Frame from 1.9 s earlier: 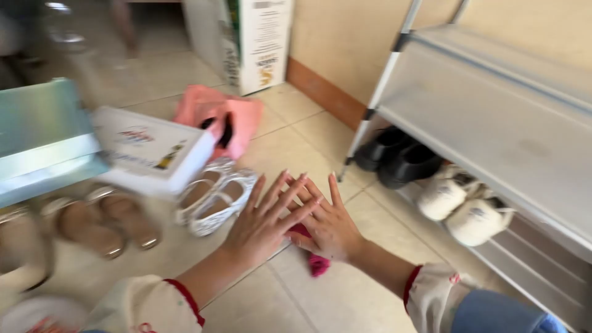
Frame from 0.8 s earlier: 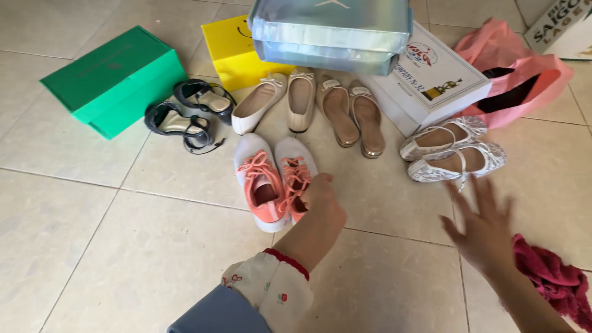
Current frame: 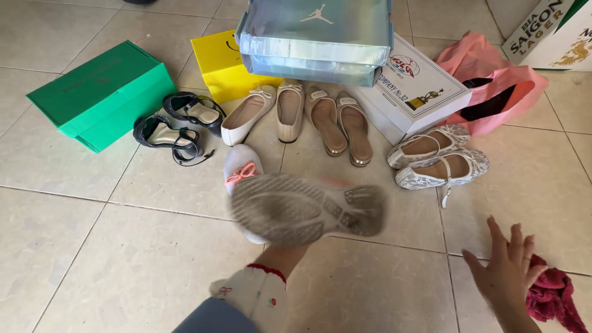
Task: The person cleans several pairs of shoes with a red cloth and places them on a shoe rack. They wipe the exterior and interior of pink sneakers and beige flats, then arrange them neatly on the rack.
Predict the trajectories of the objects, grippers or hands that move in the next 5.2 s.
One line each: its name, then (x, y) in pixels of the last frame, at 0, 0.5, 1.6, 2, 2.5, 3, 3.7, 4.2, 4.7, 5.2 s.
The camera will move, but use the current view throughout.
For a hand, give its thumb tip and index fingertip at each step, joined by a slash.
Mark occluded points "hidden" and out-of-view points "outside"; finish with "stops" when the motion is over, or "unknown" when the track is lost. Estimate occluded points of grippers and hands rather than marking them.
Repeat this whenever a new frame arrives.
pink and white sneaker: (305, 209) (307, 200) (357, 209) (354, 212) (353, 203) (352, 221) (369, 218) (358, 213) (347, 210) (384, 219)
red cloth: (551, 294) (551, 294) (384, 211) (380, 206) (361, 244) (384, 224) (318, 233) (384, 210) (293, 182) (381, 192)
left hand: (311, 155)/(323, 145) (294, 195)/(305, 191) (352, 256)/(343, 248) (355, 254)/(342, 248) (328, 247)/(323, 236) (359, 238)/(350, 243) (346, 276)/(342, 266) (357, 262)/(355, 241) (281, 177)/(266, 152) (347, 187)/(365, 150)
right hand: (462, 253)/(491, 220) (482, 255)/(521, 226) (391, 222)/(389, 202) (390, 227)/(385, 207) (375, 256)/(371, 238) (395, 213)/(391, 198) (328, 216)/(322, 214) (398, 219)/(392, 202) (346, 254)/(339, 228) (410, 217)/(402, 195)

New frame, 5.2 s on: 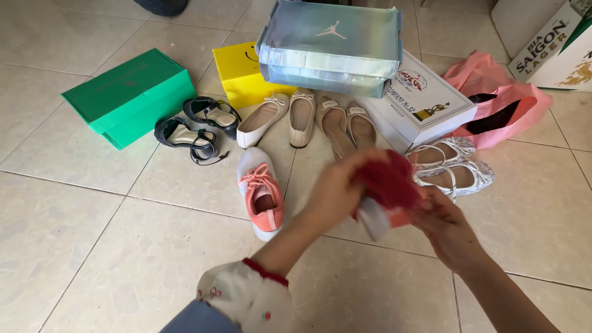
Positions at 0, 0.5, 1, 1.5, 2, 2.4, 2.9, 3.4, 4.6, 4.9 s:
pink and white sneaker: (388, 213) (446, 212) (425, 236) (398, 188) (372, 201) (361, 200) (352, 194) (357, 190) outside outside
red cloth: (388, 180) (323, 152) (308, 167) (307, 200) stops
left hand: (356, 178)/(374, 146) (302, 152)/(303, 120) (297, 169)/(302, 144) (409, 244)/(376, 147) (387, 232)/(370, 182) (377, 225)/(358, 186) (369, 210)/(351, 186) (376, 215)/(362, 187) outside outside
right hand: (413, 214)/(406, 193) (492, 219)/(464, 203) (483, 231)/(473, 225) (430, 203)/(414, 196) (450, 230)/(443, 224) (475, 228)/(469, 221) (472, 235)/(462, 227) (459, 230)/(450, 224) outside outside

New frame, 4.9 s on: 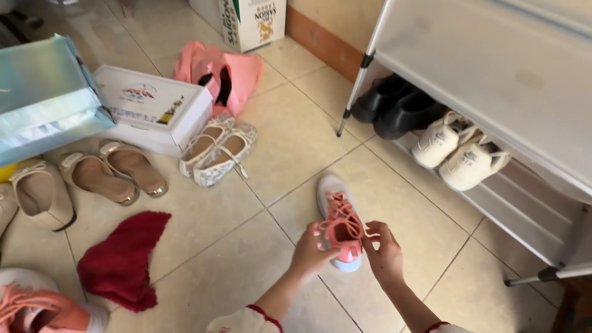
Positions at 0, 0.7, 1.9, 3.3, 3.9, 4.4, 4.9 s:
pink and white sneaker: (340, 222) (370, 213) outside outside outside outside outside
left hand: (340, 250)/(322, 222) (339, 228)/(335, 222) (538, 233)/(534, 211) (552, 221)/(550, 184) (566, 186)/(564, 194) (573, 208)/(569, 187) (572, 185)/(577, 185)
right hand: (364, 236)/(370, 226) (363, 255)/(356, 242) (576, 247)/outside (536, 242)/(564, 216) (580, 224)/outside (567, 209)/(581, 198) (577, 207)/outside

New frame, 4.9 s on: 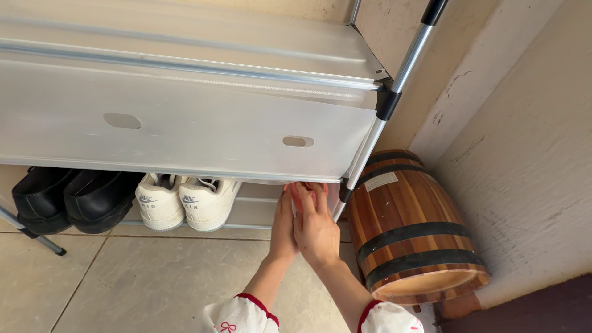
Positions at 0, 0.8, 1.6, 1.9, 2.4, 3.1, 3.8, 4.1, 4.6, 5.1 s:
pink and white sneaker: (298, 196) (292, 238) hidden hidden hidden hidden hidden hidden hidden hidden
left hand: (287, 193)/(296, 182) (132, 321)/(138, 282) unknown
right hand: (300, 215)/(299, 183) (180, 322)/(128, 290) unknown

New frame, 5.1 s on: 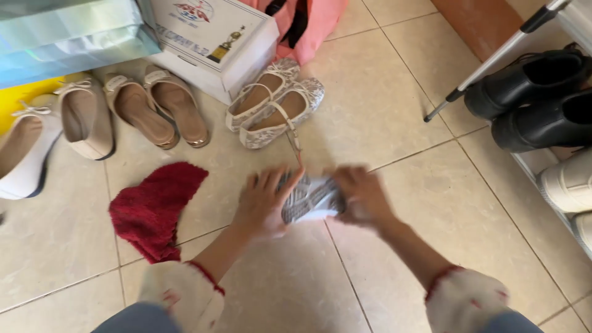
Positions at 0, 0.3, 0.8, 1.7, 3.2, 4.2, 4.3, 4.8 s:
pink and white sneaker: (310, 198) (304, 191) (286, 195) (287, 183) (292, 181) (293, 174) (294, 176) (287, 184)
red cloth: (155, 209) (155, 209) (155, 209) (155, 209) (318, 150) (341, 137) (338, 172) (334, 187)
left hand: (288, 208)/(301, 162) (289, 210)/(299, 160) (274, 226)/(274, 169) (271, 205)/(271, 198) (302, 225)/(306, 211) (300, 224)/(307, 212) (300, 224)/(307, 211) (275, 217)/(278, 196)
right hand: (333, 209)/(329, 164) (330, 212)/(325, 163) (311, 217)/(303, 172) (312, 212)/(315, 192) (312, 162)/(301, 150) (334, 160)/(333, 147) (342, 167)/(340, 152) (331, 190)/(332, 175)

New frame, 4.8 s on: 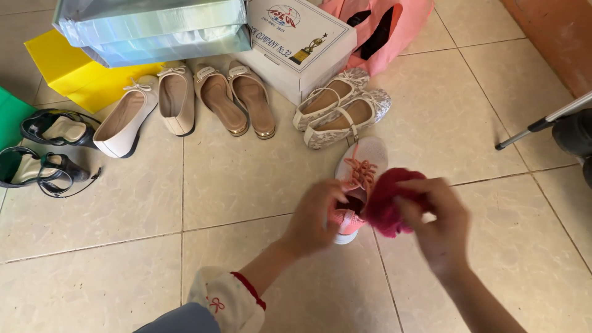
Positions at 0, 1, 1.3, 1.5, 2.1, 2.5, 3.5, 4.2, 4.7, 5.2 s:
pink and white sneaker: (357, 185) (354, 187) (361, 180) (363, 173) (360, 175) (358, 181) (361, 173) (357, 180) (357, 180) (365, 181)
red cloth: (394, 200) (406, 190) (403, 197) (374, 198) (374, 193) (371, 180) (389, 206) (369, 222) (268, 173) (276, 178)
left hand: (335, 216)/(343, 196) (322, 211)/(335, 204) (358, 226)/(356, 215) (361, 223)/(360, 212) (356, 227)/(354, 221) (357, 226)/(356, 220) (356, 226)/(358, 217) (369, 237)/(362, 190) (305, 196)/(274, 169) (356, 212)/(332, 180)
right hand: (397, 200)/(400, 185) (405, 201)/(414, 182) (404, 209)/(411, 184) (394, 209)/(397, 188) (399, 193)/(403, 177) (398, 187)/(399, 166) (415, 208)/(417, 200) (377, 263)/(384, 226) (366, 233)/(382, 197) (373, 212)/(381, 197)

